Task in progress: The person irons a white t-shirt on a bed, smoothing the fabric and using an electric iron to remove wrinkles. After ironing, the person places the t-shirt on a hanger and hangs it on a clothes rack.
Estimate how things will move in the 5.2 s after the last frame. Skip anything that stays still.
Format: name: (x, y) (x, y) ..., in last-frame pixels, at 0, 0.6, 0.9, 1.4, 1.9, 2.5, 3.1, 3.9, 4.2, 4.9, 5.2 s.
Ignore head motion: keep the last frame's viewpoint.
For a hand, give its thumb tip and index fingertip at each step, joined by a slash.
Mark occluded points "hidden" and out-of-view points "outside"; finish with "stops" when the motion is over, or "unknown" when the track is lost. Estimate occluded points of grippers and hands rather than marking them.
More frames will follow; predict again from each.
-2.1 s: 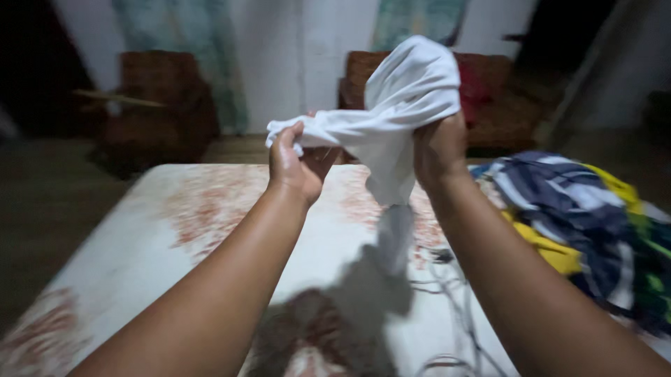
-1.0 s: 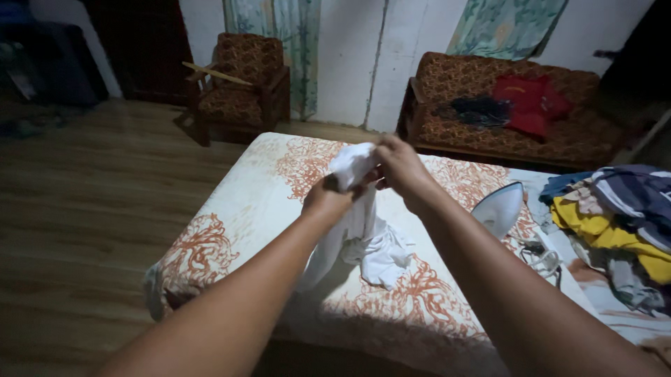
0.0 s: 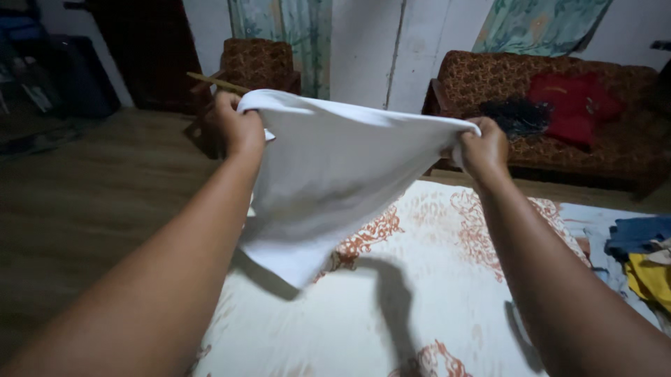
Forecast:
white t-shirt: (325, 173) (352, 120) (370, 103) (367, 208) (361, 255) (360, 273) (363, 263) (379, 142) (379, 159) (381, 155) (355, 192)
left hand: (249, 102)/(243, 100) (268, 24)/(283, 26) (280, 39)/(293, 39) (280, 223)/(285, 222) (252, 316)/(258, 298) (246, 335)/(230, 342) (276, 293)/(276, 312) (340, 72)/(337, 63) (390, 108)/(394, 103) (346, 53)/(355, 64) (336, 73)/(359, 91)
right hand: (463, 129)/(464, 126) (460, 48)/(447, 47) (482, 54)/(475, 49) (458, 248)/(458, 254) (477, 349)/(475, 349) outside (446, 325)/(445, 329) (454, 64)/(452, 61) (387, 93)/(385, 91) (438, 101)/(440, 97) (408, 125)/(404, 127)

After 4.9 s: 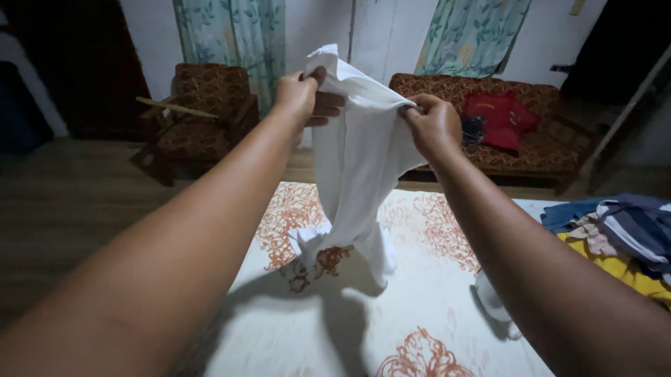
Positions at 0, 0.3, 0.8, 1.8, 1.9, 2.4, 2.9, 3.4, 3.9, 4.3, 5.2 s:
white t-shirt: (356, 162) (337, 198) (315, 145) (339, 106) (340, 94) (346, 237) (341, 265) (342, 292) stops
white and blue electric iron: (493, 298) (493, 298) (493, 298) (493, 298) (493, 298) (493, 298) (493, 298) (493, 298) (493, 298) (527, 284) (544, 273)
left hand: (321, 70)/(329, 80) (314, 87)/(335, 103) (188, 45)/(195, 53) (224, 5)/(236, 12) (225, 5)/(230, 10) (242, 264)/(243, 269) (215, 353)/(212, 347) outside (216, 357)/(201, 369) (334, 306)/(329, 307) (539, 302)/(529, 298)
right hand: (404, 108)/(405, 105) (380, 130)/(377, 133) (407, 132)/(416, 105) (456, 27)/(443, 32) (470, 25)/(458, 30) (447, 287)/(444, 284) (469, 369)/(464, 364) outside (515, 373)/(506, 372) (514, 295)/(524, 290) (527, 296)/(525, 290)

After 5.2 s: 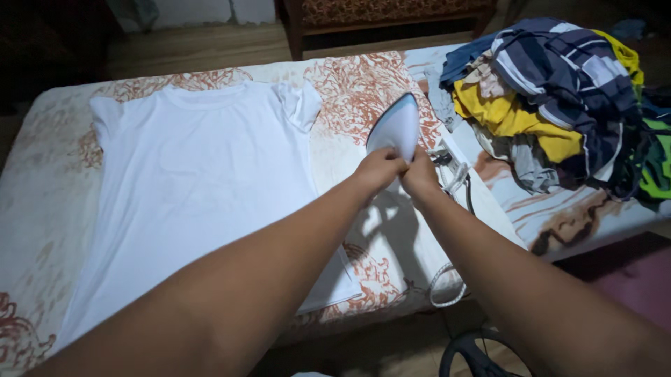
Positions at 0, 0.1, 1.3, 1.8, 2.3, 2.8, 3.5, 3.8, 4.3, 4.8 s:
white t-shirt: (204, 188) (204, 188) (236, 189) (238, 175) (236, 182) (254, 176) (241, 182) (245, 179) (243, 166) (268, 170)
white and blue electric iron: (395, 134) (377, 124) (167, 166) (164, 116) (175, 130) (177, 116) (153, 137) (164, 131) (179, 117) (102, 157)
left hand: (405, 164)/(401, 161) (393, 151)/(390, 150) (111, 156)/(114, 169) (119, 99)/(107, 89) (102, 123)/(81, 126) (94, 115)/(82, 93) (107, 135)/(79, 124) (103, 131)/(99, 117) (107, 131)/(90, 114) (110, 97)/(112, 90)
right hand: (400, 158)/(401, 152) (389, 152)/(391, 148) (184, 148)/(205, 160) (182, 96)/(194, 115) (188, 114)/(206, 131) (187, 100)/(206, 114) (173, 127)/(192, 141) (175, 114)/(196, 128) (184, 94)/(200, 108) (134, 153)/(156, 166)

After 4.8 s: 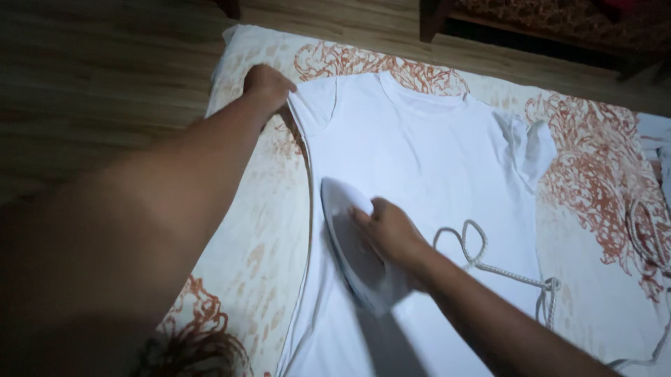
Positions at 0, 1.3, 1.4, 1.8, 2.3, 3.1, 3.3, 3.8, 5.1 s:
white t-shirt: (425, 220) (429, 247) (422, 245) (425, 254) (425, 248) (420, 250) (419, 239) (419, 239) (404, 237)
white and blue electric iron: (362, 246) (359, 268) (358, 306) outside (352, 249) outside outside (342, 243) (329, 180)
left hand: (290, 84)/(292, 74) (262, 373)/(247, 370) (256, 368)/(248, 366) outside/(259, 357) outside/(260, 348) (250, 359)/(247, 349) (226, 353)/(226, 352) (247, 237)/(241, 230) (266, 119)/(248, 109)
right hand: (351, 208)/(361, 224) (339, 221)/(356, 248) (340, 261)/(359, 289) (343, 373)/(364, 371) (336, 197)/(347, 229) outside outside (336, 197)/(349, 224) (322, 138)/(336, 164)

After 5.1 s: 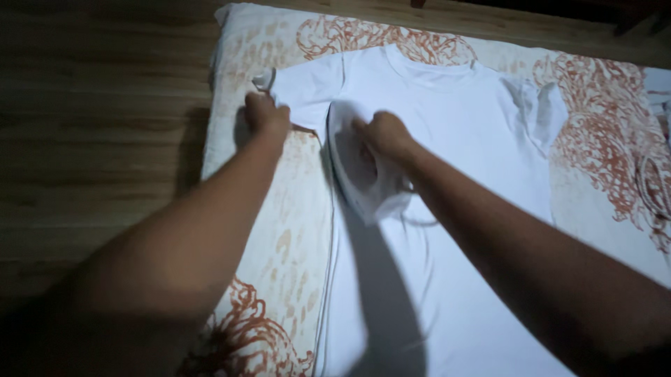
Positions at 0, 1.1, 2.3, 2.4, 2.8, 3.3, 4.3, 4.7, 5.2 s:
white t-shirt: (435, 209) (445, 216) (460, 202) (467, 207) (471, 206) (456, 180) (456, 180) (456, 180) (467, 200)
white and blue electric iron: (363, 162) (384, 190) (303, 100) (304, 106) (299, 170) (283, 94) (339, 83) (329, 121) (326, 166)
left hand: (286, 108)/(268, 100) (287, 104)/(287, 95) (315, 45)/(307, 56) (317, 46)/(305, 54) (313, 119)/(292, 105) (281, 36)/(272, 33) (354, 39)/(348, 31) (345, 73)/(329, 59) (339, 127)/(322, 115)
right hand: (352, 122)/(367, 146) (380, 150)/(390, 167) (341, 205)/(350, 183) (351, 205)/(355, 194) (393, 221)/(394, 203) (393, 89)/(396, 92) (383, 119)/(384, 110) (389, 135)/(390, 121) (316, 76)/(317, 69)

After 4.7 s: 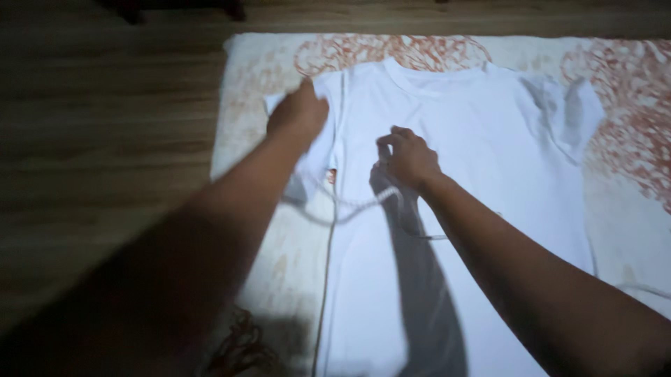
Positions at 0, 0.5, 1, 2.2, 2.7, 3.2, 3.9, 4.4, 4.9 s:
white t-shirt: (456, 215) (469, 229) (449, 230) (449, 230) (449, 230) (449, 230) (441, 221) (462, 240) (456, 248)
white and blue electric iron: (311, 152) (303, 207) (299, 159) (314, 107) (287, 149) (288, 244) (385, 349) (377, 234) outside
left hand: (322, 101)/(307, 86) (313, 165)/(296, 151) (292, 101)/(284, 95) (325, 58)/(314, 49) (293, 101)/(277, 97) (290, 184)/(267, 172) (395, 301)/(371, 263) (386, 185)/(369, 158) outside/(430, 371)
right hand: (378, 161)/(379, 144) (299, 101)/(301, 92) (343, 96)/(334, 86) (387, 171)/(383, 151) (403, 261)/(401, 266) (523, 327)/(530, 326) (618, 318)/(630, 323) outside outside

